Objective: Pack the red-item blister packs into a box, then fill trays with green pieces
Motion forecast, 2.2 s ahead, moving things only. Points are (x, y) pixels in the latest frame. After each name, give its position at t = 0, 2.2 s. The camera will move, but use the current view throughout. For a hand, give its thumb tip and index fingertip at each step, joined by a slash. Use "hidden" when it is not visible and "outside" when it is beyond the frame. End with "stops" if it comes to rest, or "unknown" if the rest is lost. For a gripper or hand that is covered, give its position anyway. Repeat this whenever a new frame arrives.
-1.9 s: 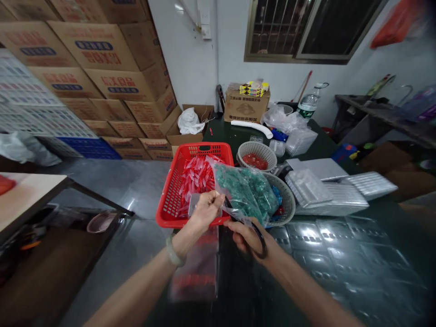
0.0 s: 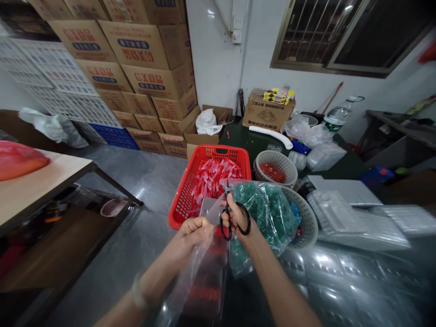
black scissors: (232, 213) (402, 282)
clear bag of green pieces: (262, 216) (308, 206)
left hand: (210, 228)/(203, 241) (279, 150)/(278, 154)
right hand: (230, 193)/(219, 205) (351, 254)/(360, 255)

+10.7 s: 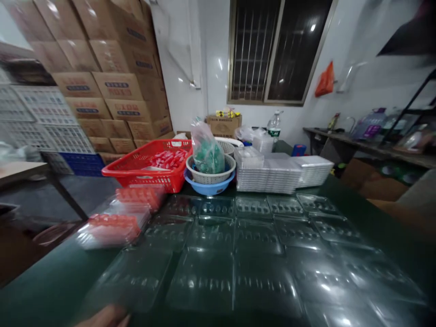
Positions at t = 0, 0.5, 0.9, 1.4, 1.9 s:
clear bag of green pieces: (207, 153) (211, 155) (212, 155) (218, 158) (218, 156)

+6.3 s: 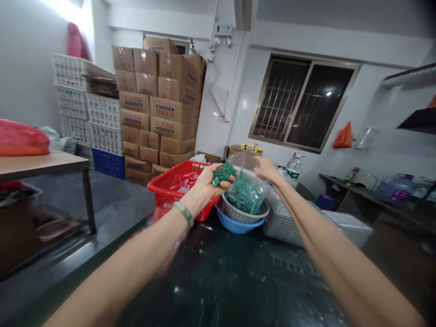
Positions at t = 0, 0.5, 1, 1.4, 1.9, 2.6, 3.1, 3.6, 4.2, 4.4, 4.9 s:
handful of green pieces: (223, 174) (189, 265) (178, 280) (160, 280) (115, 297) (117, 298) (115, 307) stops
small green piece: hidden (211, 256) (214, 284) (214, 291) (212, 297) (199, 305) outside outside outside outside outside
left hand: (224, 165)/(226, 167) (191, 239)/(203, 244) (179, 251)/(185, 260) (160, 258)/(165, 261) (117, 271)/(130, 266) (112, 313)/(117, 297) outside/(149, 313) outside outside outside outside
right hand: (256, 169)/(252, 159) (210, 269)/(211, 250) (215, 286)/(214, 273) (218, 287)/(216, 277) (216, 287)/(210, 283) (199, 305)/(195, 307) outside outside outside outside outside

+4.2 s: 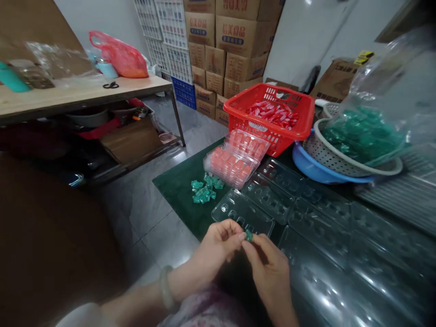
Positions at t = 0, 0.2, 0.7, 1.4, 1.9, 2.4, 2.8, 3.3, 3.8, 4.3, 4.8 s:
small green piece: (249, 235) (250, 236) (255, 239) (261, 244) (254, 247) (254, 243) (253, 245) (242, 225) (248, 210) (267, 216) (265, 206)
left hand: (247, 233)/(243, 239) (251, 237)/(245, 240) (255, 234)/(249, 240) (252, 248)/(259, 245) (256, 244)/(253, 248) (254, 235)/(250, 236) (254, 241)/(255, 232) (246, 218)/(240, 213) (254, 207)/(247, 198) (264, 214)/(261, 209) (262, 209)/(259, 200)
right hand: (246, 243)/(241, 241) (247, 245)/(244, 248) (255, 251)/(256, 237) (260, 250)/(261, 243) (257, 249)/(254, 245) (262, 245)/(260, 253) (281, 245)/(278, 252) outside unknown

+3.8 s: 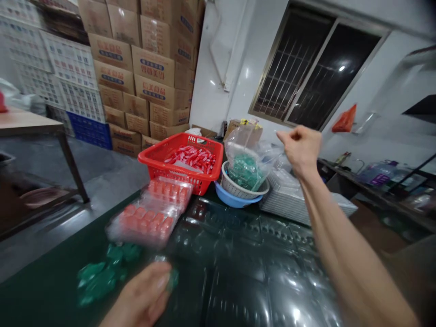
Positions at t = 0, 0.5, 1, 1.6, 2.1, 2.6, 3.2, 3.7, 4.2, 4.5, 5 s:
small green piece: (172, 279) (191, 276) (191, 262) (199, 209) (200, 216) (197, 211) stops
small green piece: hidden hidden hidden hidden hidden (104, 255) (147, 278) (165, 284) (165, 294) (161, 288) (163, 295)
left hand: (176, 272)/(171, 263) (185, 276)/(184, 271) (185, 270)/(184, 258) (113, 278)/(112, 268) (95, 257)/(100, 248) (105, 262)/(104, 256) (143, 271)/(151, 269) (128, 270)/(128, 281) (97, 259)/(109, 252) (156, 286)/(162, 281) (160, 292)/(163, 297)
right hand: (295, 125)/(290, 138) (191, 289)/(180, 279) (192, 264)/(193, 257) (196, 207)/(200, 208) (198, 215)/(200, 208) (160, 252)/(153, 243) (150, 289)/(145, 283) (171, 286)/(169, 283) (165, 307)/(175, 300) (160, 302)/(171, 293) (158, 311)/(170, 288)

